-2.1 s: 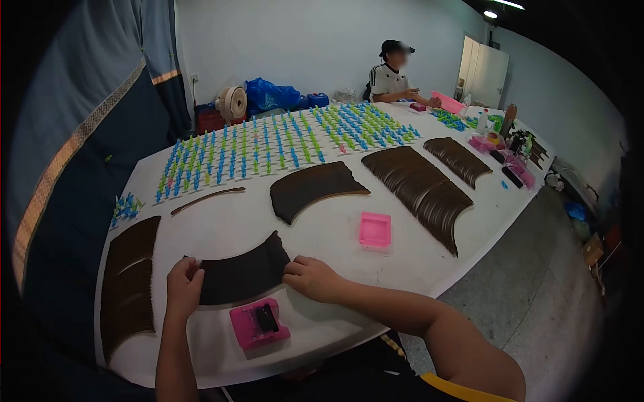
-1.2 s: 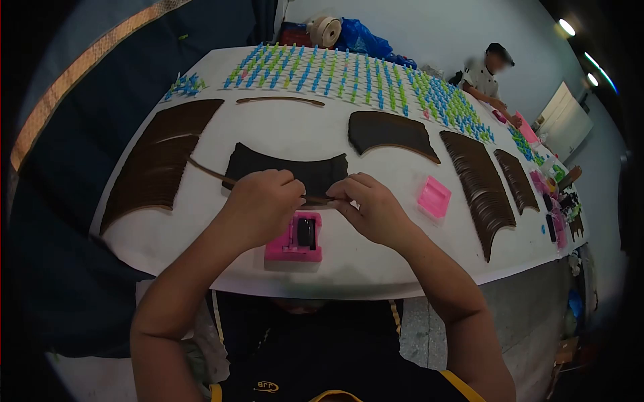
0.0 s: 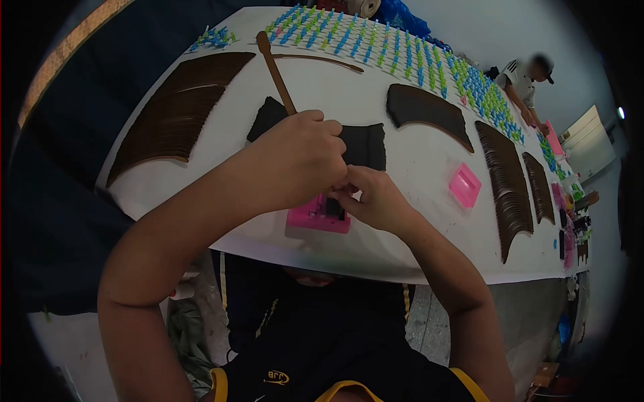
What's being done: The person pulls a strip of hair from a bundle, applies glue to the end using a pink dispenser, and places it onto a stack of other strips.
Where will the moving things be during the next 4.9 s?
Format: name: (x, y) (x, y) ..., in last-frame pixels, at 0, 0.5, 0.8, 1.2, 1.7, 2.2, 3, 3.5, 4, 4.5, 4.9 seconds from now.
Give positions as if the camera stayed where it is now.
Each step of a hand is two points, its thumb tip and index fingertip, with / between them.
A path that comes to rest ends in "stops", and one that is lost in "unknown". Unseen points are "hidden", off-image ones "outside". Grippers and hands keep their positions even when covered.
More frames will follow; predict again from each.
thin curved brown strip: (291, 111) (257, 156) (271, 179) (276, 182) (349, 200) (382, 206) (434, 162) (404, 176) (390, 147) (386, 116) (357, 78)
left hand: (318, 172)/(319, 178) (298, 184)/(306, 186) (311, 199)/(321, 195) (313, 198)/(323, 195) (316, 198)/(327, 197) (317, 197)/(330, 196) (354, 201)/(361, 188) (335, 164)/(339, 154) (306, 149)/(307, 140) (268, 132)/(274, 123) (254, 84)/(260, 81)
right hand: (332, 194)/(338, 187) (350, 199)/(342, 193) (361, 202)/(349, 197) unknown

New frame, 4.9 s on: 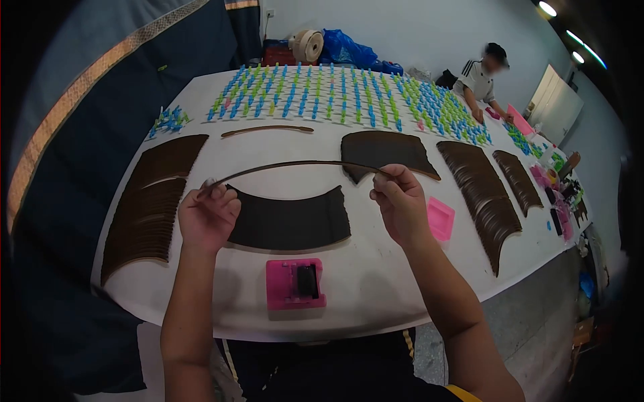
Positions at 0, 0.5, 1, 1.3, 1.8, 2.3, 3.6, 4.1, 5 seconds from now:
thin curved brown strip: (294, 163) (268, 132) (264, 135) (266, 135) (266, 135) stops
left hand: (203, 189)/(207, 186) (241, 147)/(245, 142) (250, 155)/(253, 154) (250, 153)/(252, 149) (257, 151)/(254, 142) (258, 148)/(255, 139) (252, 148)/(240, 141) (251, 148)/(240, 140) (249, 190)/(249, 182)
right hand: (381, 180)/(382, 170) (310, 133)/(313, 132) (305, 140)/(308, 138) (308, 143)/(312, 134) (292, 154)/(306, 145) (293, 150)/(307, 139) (294, 150)/(309, 138) (296, 160)/(309, 146) (344, 247)/(344, 243)

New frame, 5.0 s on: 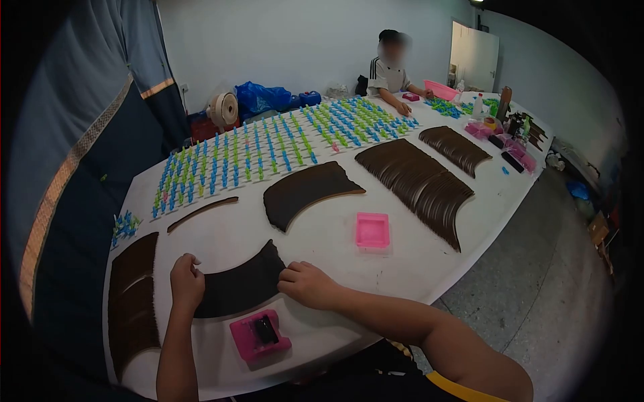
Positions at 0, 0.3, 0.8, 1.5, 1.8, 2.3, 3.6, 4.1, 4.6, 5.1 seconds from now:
thin curved brown strip: hidden (245, 311) (212, 324) (190, 295) (191, 292) (191, 328) (286, 318) (301, 311) (306, 295) (293, 259)
left hand: (197, 271)/(194, 265) (224, 302)/(219, 297) (238, 319)/(235, 313) (225, 327)/(231, 332) (227, 325)/(230, 329) (227, 336)/(231, 336) (247, 338)/(253, 332) (247, 337)/(254, 332) (257, 334)/(262, 329) (267, 321)/(261, 312)
right hand: (288, 292)/(286, 289) (281, 289)/(283, 287) (265, 304)/(260, 298) (256, 330)/(254, 323) (252, 330)/(254, 323) (269, 327)/(260, 325) (357, 285)/(349, 286) (367, 278)/(360, 280) (372, 248)/(363, 248) (344, 187)/(333, 184)

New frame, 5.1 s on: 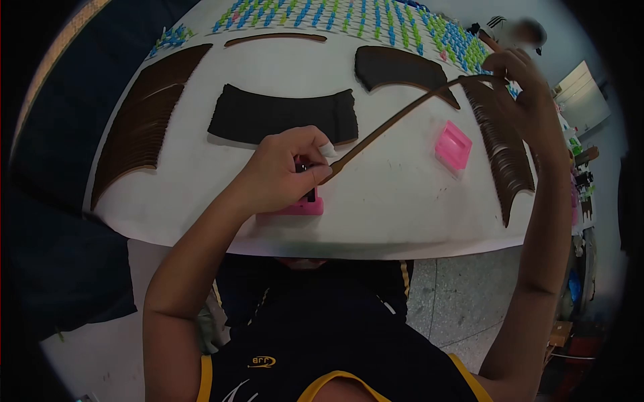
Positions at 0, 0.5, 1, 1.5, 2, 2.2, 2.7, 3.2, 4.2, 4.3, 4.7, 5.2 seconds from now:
thin curved brown strip: (411, 108) (360, 139) (338, 87) (286, 31) (272, 37) stops
left hand: (321, 169)/(323, 153) (270, 145)/(277, 132) (235, 130)/(240, 118) (214, 55)/(218, 47) (252, 50)/(257, 49) (260, 51)/(266, 52) (265, 60)/(262, 55) (268, 55)/(263, 47) (257, 54)/(246, 50) stops
right hand: (498, 80)/(493, 69) (473, 155)/(467, 152) (454, 133)/(445, 103) (379, 50)/(382, 45) (316, 36)/(319, 34) (316, 44)/(318, 43) (309, 58)/(318, 48) (301, 58)/(318, 52) (301, 57)/(319, 48) (300, 57)/(319, 48) (302, 58)/(321, 48) (337, 148)/(334, 128)

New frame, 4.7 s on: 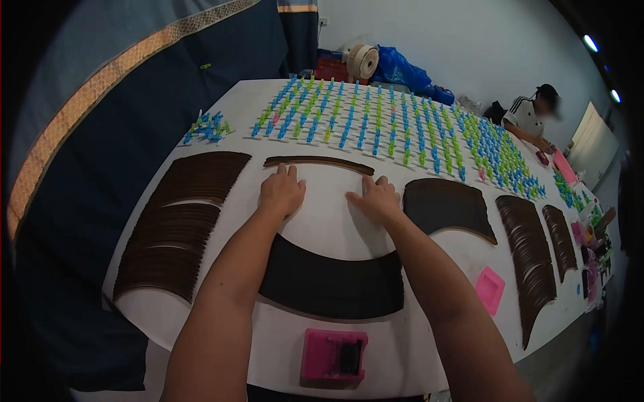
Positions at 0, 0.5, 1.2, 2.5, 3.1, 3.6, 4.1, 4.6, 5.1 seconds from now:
thin curved brown strip: hidden hidden (337, 325) (295, 299) (263, 327) (284, 346) (344, 355) (396, 352) (416, 348)
left hand: (302, 182)/(289, 171) (301, 184)/(288, 171) (322, 308)/(319, 294) (321, 358)/(327, 365) (311, 356)/(316, 359) (323, 359)/(337, 358) (326, 359)/(342, 359) (330, 358)/(346, 359) (342, 357)/(355, 358)
right hand: (349, 195)/(367, 180) (384, 321)/(384, 305) (397, 318)/(398, 313) (349, 357)/(349, 352) (365, 356)/(356, 353) (380, 357)/(367, 356) (419, 353)/(410, 353) (470, 343)/(466, 341) (486, 334)/(482, 332)

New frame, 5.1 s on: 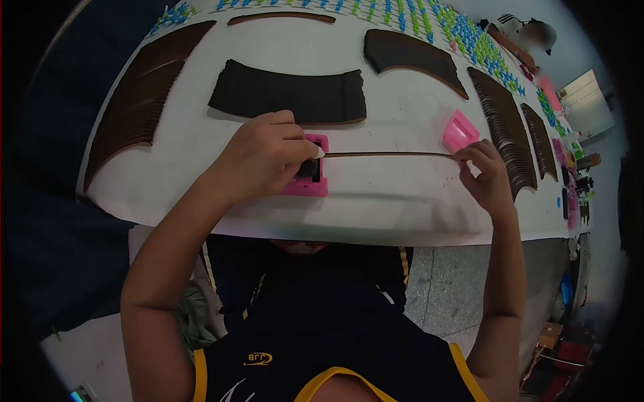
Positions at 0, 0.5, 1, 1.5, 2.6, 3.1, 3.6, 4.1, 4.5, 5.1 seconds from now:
thin curved brown strip: (384, 154) (416, 89) (371, 102) (319, 9) (278, 22) (280, 21) stops
left hand: (298, 156)/(311, 154) (336, 151)/(340, 135) (272, 97)/(277, 84) (221, 37)/(226, 30) (266, 37)/(266, 35) (272, 36)/(268, 31) (274, 34)/(270, 26) (267, 36)/(256, 29) (260, 36)/(242, 29) (261, 37)/(239, 25)
right hand: (465, 165)/(460, 158) (509, 73)/(504, 61) (480, 128)/(476, 124) (415, 45)/(417, 37) (326, 33)/(331, 28) (311, 42)/(325, 34) (310, 37)/(327, 31) (310, 38)/(329, 31) (309, 38)/(329, 30) (314, 44)/(333, 34)

